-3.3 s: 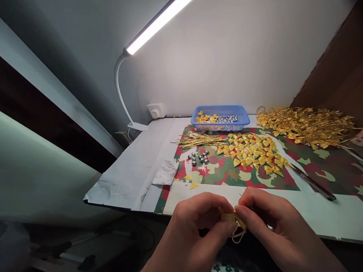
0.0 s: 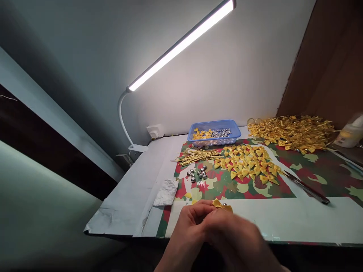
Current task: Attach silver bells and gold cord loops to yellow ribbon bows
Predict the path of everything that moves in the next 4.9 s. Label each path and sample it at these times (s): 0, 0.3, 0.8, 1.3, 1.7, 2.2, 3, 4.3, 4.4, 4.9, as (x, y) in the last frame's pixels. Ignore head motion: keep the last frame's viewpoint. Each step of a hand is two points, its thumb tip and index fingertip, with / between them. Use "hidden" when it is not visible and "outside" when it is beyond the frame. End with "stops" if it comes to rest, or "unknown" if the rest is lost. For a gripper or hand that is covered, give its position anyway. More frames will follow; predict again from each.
yellow ribbon bow with silver bell and gold loop: (220, 206) (219, 211) (217, 211) (217, 211) (214, 203) (217, 208) (223, 217) (226, 210) (226, 210) (221, 212)
left hand: (227, 215)/(226, 221) (224, 212)/(226, 221) (214, 201)/(213, 213) (218, 205)/(218, 215) (218, 209)/(225, 218) (222, 222)/(230, 232) (217, 211)/(218, 222) (232, 234)/(234, 247) (229, 228)/(231, 242) (214, 217)/(218, 229)
right hand: (217, 227)/(209, 226) (233, 213)/(223, 211) (232, 211)/(222, 213) (230, 210)/(220, 211) (222, 208)/(214, 213) (218, 201)/(218, 208) (241, 174)/(247, 181) (231, 203)/(231, 214) (232, 203)/(231, 213) (231, 205)/(230, 217)

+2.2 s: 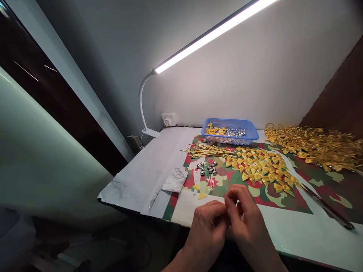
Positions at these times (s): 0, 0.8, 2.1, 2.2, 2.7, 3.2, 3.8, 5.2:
yellow ribbon bow with silver bell and gold loop: (229, 203) (236, 213) (242, 206) (242, 207) (237, 208) (237, 205) (232, 208) (228, 218)
needle with yellow thread: hidden (270, 182) hidden hidden hidden hidden (242, 199) (235, 202)
left hand: (231, 218)/(239, 229) (231, 206)/(229, 217) (248, 232)/(248, 244) (246, 224)/(245, 239) (231, 210)/(234, 223) (221, 211)/(220, 228) (216, 214)/(224, 236) (234, 217)/(233, 223)
right hand: (230, 197)/(229, 203) (260, 174)/(263, 184) (248, 201)/(246, 211) (249, 202)/(247, 211) (247, 203)/(245, 214) (246, 208)/(244, 215) (239, 209)/(240, 221) (240, 205)/(233, 210)

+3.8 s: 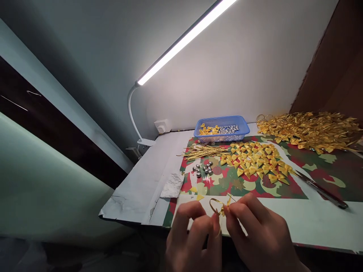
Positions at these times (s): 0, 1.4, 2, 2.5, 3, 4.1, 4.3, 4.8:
yellow ribbon bow with silver bell and gold loop: (222, 208) (221, 218) (224, 220) (228, 215) (260, 203) (248, 201) (247, 204) (241, 205)
thread snips with red handle: (322, 191) (322, 191) (322, 191) (318, 188) (315, 185) (295, 212) (262, 226) (255, 222)
needle with yellow thread: (231, 198) (227, 201) (234, 203) (256, 207) (280, 211) (263, 195) (263, 197) (258, 198)
left hand: (208, 216)/(213, 238) (227, 216)/(228, 222) (229, 220)/(227, 228) (234, 212)/(233, 219) (264, 201)/(261, 196) (254, 210)/(253, 199) (252, 214)/(250, 200) (245, 216)/(243, 202)
right hand: (229, 207)/(231, 220) (231, 203)/(226, 209) (240, 201)/(239, 216) unknown

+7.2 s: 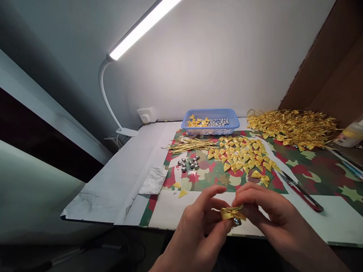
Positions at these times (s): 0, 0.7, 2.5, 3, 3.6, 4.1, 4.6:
yellow ribbon bow with silver bell and gold loop: (233, 215) (235, 216) (256, 118) (250, 120) (246, 121) hidden hidden
needle with yellow thread: (237, 207) (237, 207) (237, 207) (237, 207) (237, 207) (222, 209) (224, 210)
left hand: (230, 223)/(229, 190) (234, 215)/(237, 219) unknown
right hand: (240, 202)/(233, 213) (239, 201)/(241, 213) (255, 114)/(256, 115) (250, 115)/(252, 115) (252, 122)/(253, 122) (233, 211)/(230, 214) (228, 205)/(231, 218)

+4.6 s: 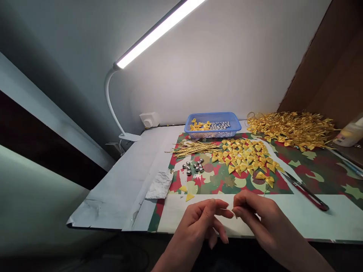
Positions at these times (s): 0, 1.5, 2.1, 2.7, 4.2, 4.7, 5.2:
needle with yellow thread: (233, 211) (224, 215) (225, 216) (220, 221) (258, 215) (324, 190) (356, 185)
left hand: (218, 199)/(230, 207) (170, 197)/(173, 186) (227, 223)/(223, 231) (215, 219)/(214, 228) (213, 226)/(194, 227) (227, 234)/(207, 231) (244, 235)/(222, 227)
right hand: (238, 205)/(241, 218) (229, 210)/(230, 223) (229, 210)/(232, 223) (233, 219)/(231, 234) unknown

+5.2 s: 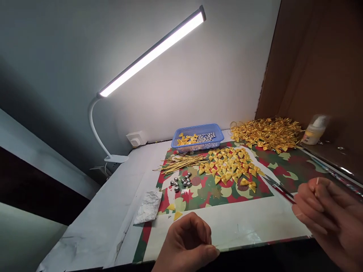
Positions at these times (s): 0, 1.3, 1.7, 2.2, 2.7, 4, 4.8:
needle with yellow thread: (316, 184) (216, 223) (210, 236) (208, 227) (214, 228) (215, 242) (215, 239)
yellow ribbon bow: (248, 184) (224, 239) (203, 228) (206, 224) (215, 232) (221, 242) (222, 247)
left hand: (224, 250)/(205, 246) (208, 236)/(210, 238) (195, 236)/(191, 230) (203, 234)/(199, 223) (204, 232)/(203, 232) (202, 244)/(205, 245) (202, 248)/(204, 249)
right hand: (308, 183)/(318, 208) (224, 224)/(220, 232) (221, 234)/(213, 241) (219, 234)/(210, 232) (223, 236)/(213, 238) (218, 241)/(203, 243) (216, 246)/(204, 248)

